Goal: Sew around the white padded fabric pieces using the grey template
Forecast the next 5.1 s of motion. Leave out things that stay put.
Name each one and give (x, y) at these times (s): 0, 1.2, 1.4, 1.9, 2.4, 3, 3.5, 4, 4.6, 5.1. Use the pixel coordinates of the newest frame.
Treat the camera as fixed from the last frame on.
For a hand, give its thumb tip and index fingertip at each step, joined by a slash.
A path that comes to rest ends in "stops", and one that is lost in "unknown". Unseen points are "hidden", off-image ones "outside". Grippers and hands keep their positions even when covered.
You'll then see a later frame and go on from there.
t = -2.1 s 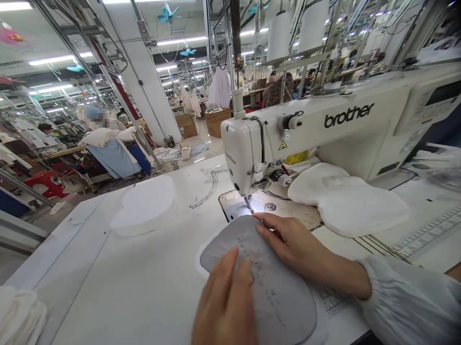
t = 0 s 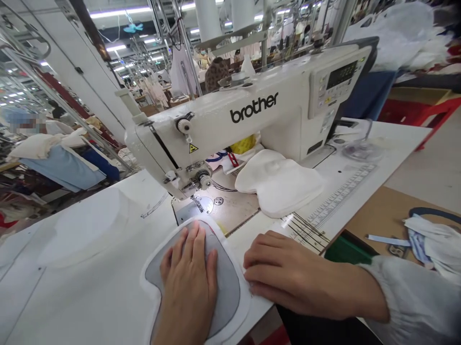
grey template: (194, 280) (200, 283) (199, 284) (196, 271) (195, 270) (194, 278) (193, 279) (191, 279) (194, 278) (184, 246)
white padded fabric piece: (197, 283) (198, 290) (198, 290) (198, 271) (196, 270) (195, 280) (195, 284) (195, 285) (196, 281) (185, 246)
left hand: (206, 249)/(203, 228) (204, 248)/(204, 230) (210, 245)/(204, 230) (207, 274)/(207, 233) (205, 275)/(205, 235) (206, 249)/(200, 227) (221, 266)/(210, 233) (219, 266)/(212, 234) (216, 270)/(212, 234) (200, 248)/(196, 215)
right hand: (251, 284)/(250, 285) (253, 319)/(241, 324) (251, 313)/(243, 323) unknown

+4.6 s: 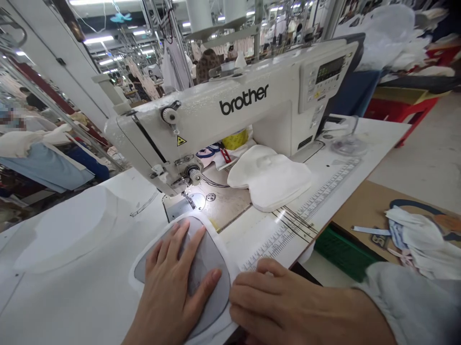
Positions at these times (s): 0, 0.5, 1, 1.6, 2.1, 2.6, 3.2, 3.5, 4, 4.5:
grey template: (184, 275) (174, 243) (166, 234) (166, 232) (165, 232) (163, 228) (158, 226) (157, 228) (154, 227) (154, 231)
white padded fabric piece: (186, 278) (175, 243) (169, 234) (169, 227) (167, 228) (165, 226) (161, 225) (160, 227) (157, 227) (157, 230)
left hand: (207, 266)/(203, 230) (192, 245)/(187, 212) (184, 228)/(181, 208) (184, 224)/(181, 207) (182, 223)/(181, 205) (184, 219)/(190, 211) (180, 214)/(190, 214) (176, 216)/(189, 213) (175, 217)/(190, 211) (172, 218)/(187, 212)

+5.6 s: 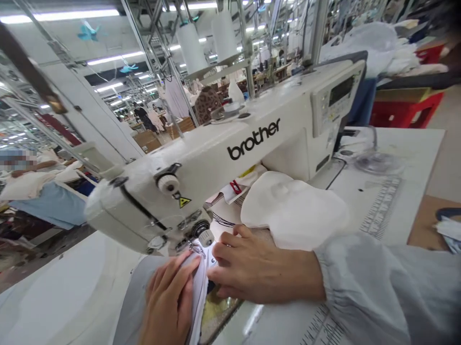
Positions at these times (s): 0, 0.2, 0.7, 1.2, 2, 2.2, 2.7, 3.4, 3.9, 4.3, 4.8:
grey template: (157, 305) (163, 294) (165, 298) (162, 321) (163, 324) (162, 325) (165, 320) (167, 321) (170, 315) stops
white padded fabric piece: (161, 306) (170, 294) (172, 297) (166, 321) (165, 324) (165, 325) (168, 321) (170, 322) (173, 316) (174, 316) (174, 320)
right hand: (215, 296)/(220, 276) (216, 297)/(219, 276) (218, 289)/(222, 276) (220, 286)/(226, 278) (221, 289)/(218, 278) (221, 288)/(218, 278) (221, 286)/(218, 275) (222, 286)/(220, 276) (219, 281)/(223, 276) stops

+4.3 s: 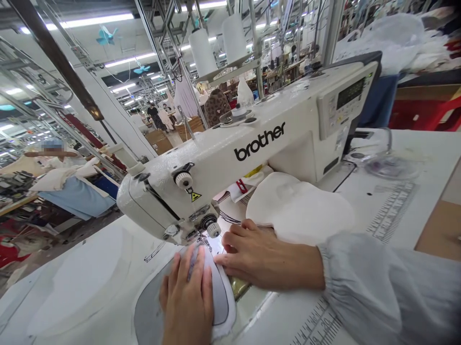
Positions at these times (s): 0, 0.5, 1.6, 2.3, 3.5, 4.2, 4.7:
grey template: (180, 297) (181, 298) (178, 298) (175, 288) (165, 292) (162, 295) (165, 301)
white padded fabric piece: (183, 298) (183, 301) (180, 300) (177, 289) (168, 293) (164, 296) (167, 302)
left hand: (202, 270)/(201, 249) (202, 266)/(202, 248) (205, 296)/(215, 277) (200, 277)/(211, 256) (196, 265)/(210, 257) (197, 266)/(209, 256) (195, 266)/(208, 252)
right hand: (225, 267)/(228, 266) (227, 269)/(230, 272) (239, 312)/(241, 308) (230, 295)/(231, 288) (222, 285)/(221, 265) stops

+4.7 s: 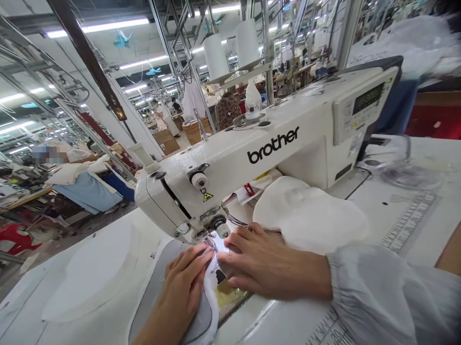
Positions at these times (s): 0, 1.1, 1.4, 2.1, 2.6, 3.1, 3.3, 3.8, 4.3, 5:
grey template: (171, 297) (191, 304) (194, 300) (206, 305) (209, 303) (209, 303) (209, 303) (208, 304) (206, 299) (198, 290)
white padded fabric piece: (174, 298) (193, 304) (196, 300) (209, 305) (212, 303) (212, 303) (211, 303) (212, 305) (209, 299) (202, 290)
left hand: (201, 266)/(215, 253) (204, 271)/(212, 251) (205, 269)/(212, 252) (208, 273)/(210, 251) (213, 269)/(212, 250) (211, 267)/(210, 249) (212, 264)/(211, 248) (212, 276)/(213, 254) (213, 265)/(210, 249) (207, 259)/(206, 244)
right hand: (228, 285)/(226, 263) (229, 284)/(229, 269) (227, 286)/(231, 266) (234, 291)/(230, 276) (237, 275)/(229, 268) (238, 267)/(230, 265) (239, 264)/(231, 263) (248, 264)/(239, 271) (241, 261)/(234, 264) (238, 258)/(234, 260)

